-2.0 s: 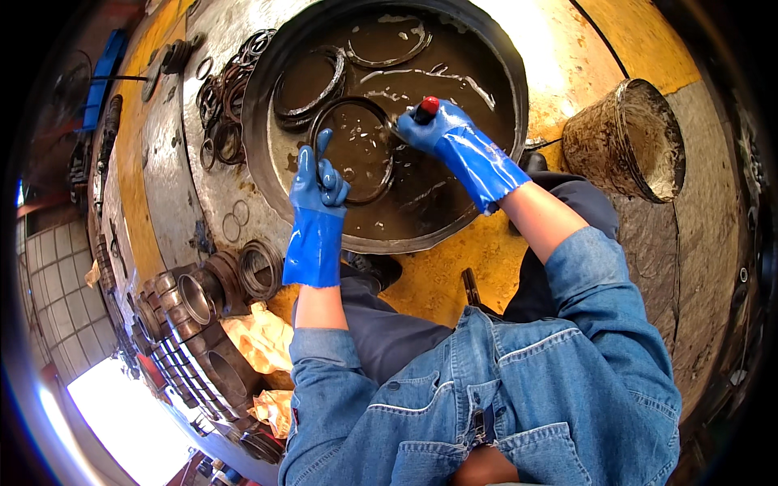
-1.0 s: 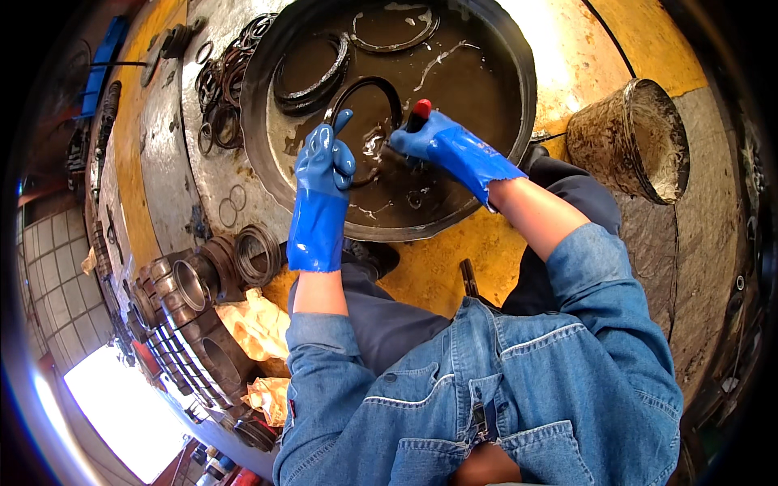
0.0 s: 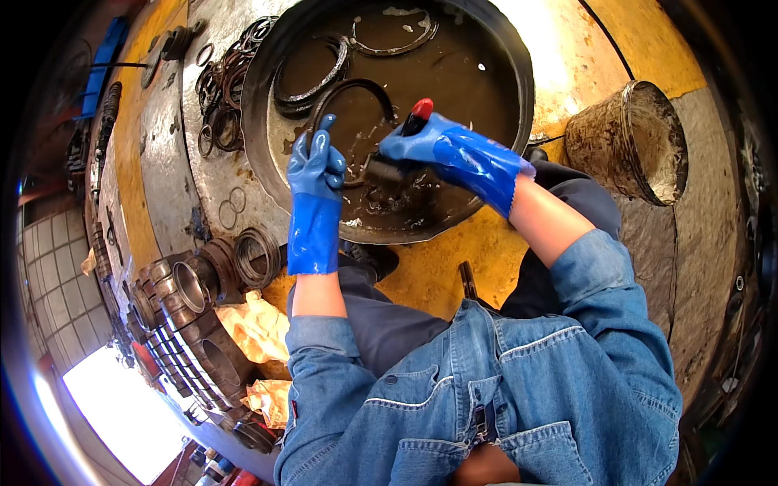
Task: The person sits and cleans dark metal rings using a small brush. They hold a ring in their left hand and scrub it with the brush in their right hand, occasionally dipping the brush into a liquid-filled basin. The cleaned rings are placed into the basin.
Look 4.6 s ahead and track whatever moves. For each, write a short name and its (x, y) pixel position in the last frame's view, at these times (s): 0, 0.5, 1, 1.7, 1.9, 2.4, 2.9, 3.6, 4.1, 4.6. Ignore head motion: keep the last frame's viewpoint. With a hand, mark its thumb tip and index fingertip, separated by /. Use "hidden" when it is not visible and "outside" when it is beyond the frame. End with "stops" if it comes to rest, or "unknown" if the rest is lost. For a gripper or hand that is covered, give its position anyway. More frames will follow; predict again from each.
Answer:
dark metal ring: (354, 132) (343, 118) (371, 136) (354, 144) (351, 140) (349, 139) (355, 134) (333, 139) (345, 133) (327, 131)
small brush with red-tipped black handle: (401, 146) (417, 118) (413, 126) (410, 95) (414, 112) (395, 123) (399, 143) (418, 112) (413, 91) (405, 155)
left hand: (314, 131)/(324, 120) (303, 133)/(303, 122) (367, 150)/(362, 136) (315, 141)/(323, 127) (314, 138)/(320, 123) (324, 135)/(324, 123) (336, 137)/(337, 124) (305, 139)/(307, 127) (304, 138)/(313, 121) (289, 140)/(297, 121)
right hand: (386, 145)/(401, 153) (395, 126)/(406, 130) (410, 132)/(408, 123) (395, 94)/(397, 102) (405, 107)/(415, 123) (377, 126)/(379, 124) (391, 143)/(399, 153) (408, 111)/(413, 111) (402, 90)/(409, 100) (398, 148)/(405, 165)

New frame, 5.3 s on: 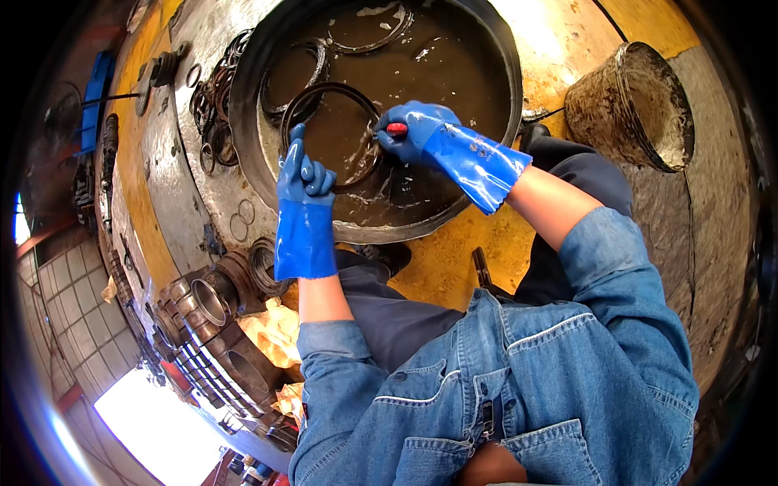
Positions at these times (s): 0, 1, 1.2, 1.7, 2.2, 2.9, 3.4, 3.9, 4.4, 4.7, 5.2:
dark metal ring: (332, 136) (330, 138) (328, 139) (338, 139) (341, 141) (357, 136) (349, 146) (353, 148) (331, 131) (329, 127) (388, 134)
small brush with red-tipped black handle: (389, 132) (401, 127) (393, 155) (391, 128) (392, 115) (388, 150) (415, 98) (385, 97) (428, 77) (429, 81) (458, 48)
left hand: (294, 144)/(302, 126) (297, 151)/(305, 130) (295, 147)/(303, 129) (303, 147)/(314, 128) (311, 150)/(324, 131) (329, 147)/(337, 129) (316, 142)/(333, 130) (318, 139)/(357, 135) (263, 163)/(301, 142) (284, 160)/(323, 141) (417, 186)/(410, 187)
right hand: (385, 138)/(383, 131) (390, 129)/(405, 140) (380, 157)/(393, 163) (386, 126)/(385, 119) (397, 122)/(386, 113) (380, 158)/(388, 160) (407, 101)/(413, 97) (366, 100)/(374, 98) (427, 60)/(420, 64) (418, 76)/(428, 92) (442, 37)/(452, 53)

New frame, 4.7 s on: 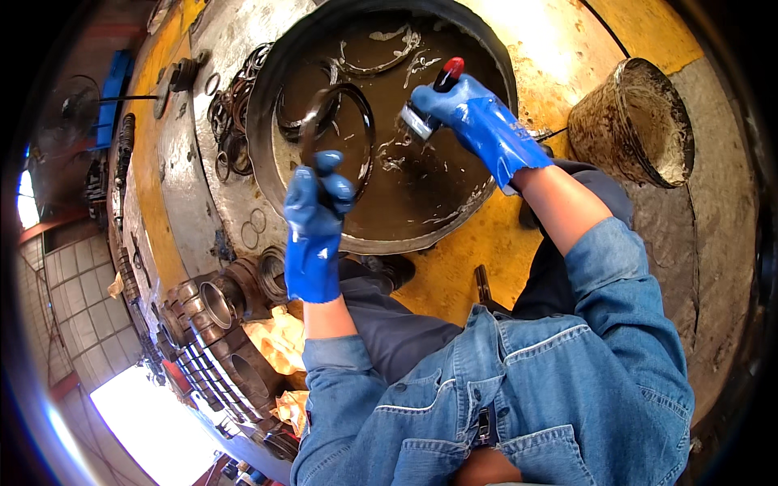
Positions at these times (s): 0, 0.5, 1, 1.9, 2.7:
dark metal ring: (337, 143) (392, 152) (397, 158) hidden hidden
small brush with red-tipped black handle: (430, 102) (458, 70) (420, 85) (426, 94) (428, 196)
left hand: (294, 173)/(331, 157) (417, 202)/(411, 203) (421, 210)/(412, 206) (247, 91)/(233, 76) (361, 190)/(365, 164)
right hand: (421, 97)/(430, 113) (443, 60)/(454, 75) (407, 82)/(412, 91) (415, 103)/(429, 113) (435, 182)/(421, 150)

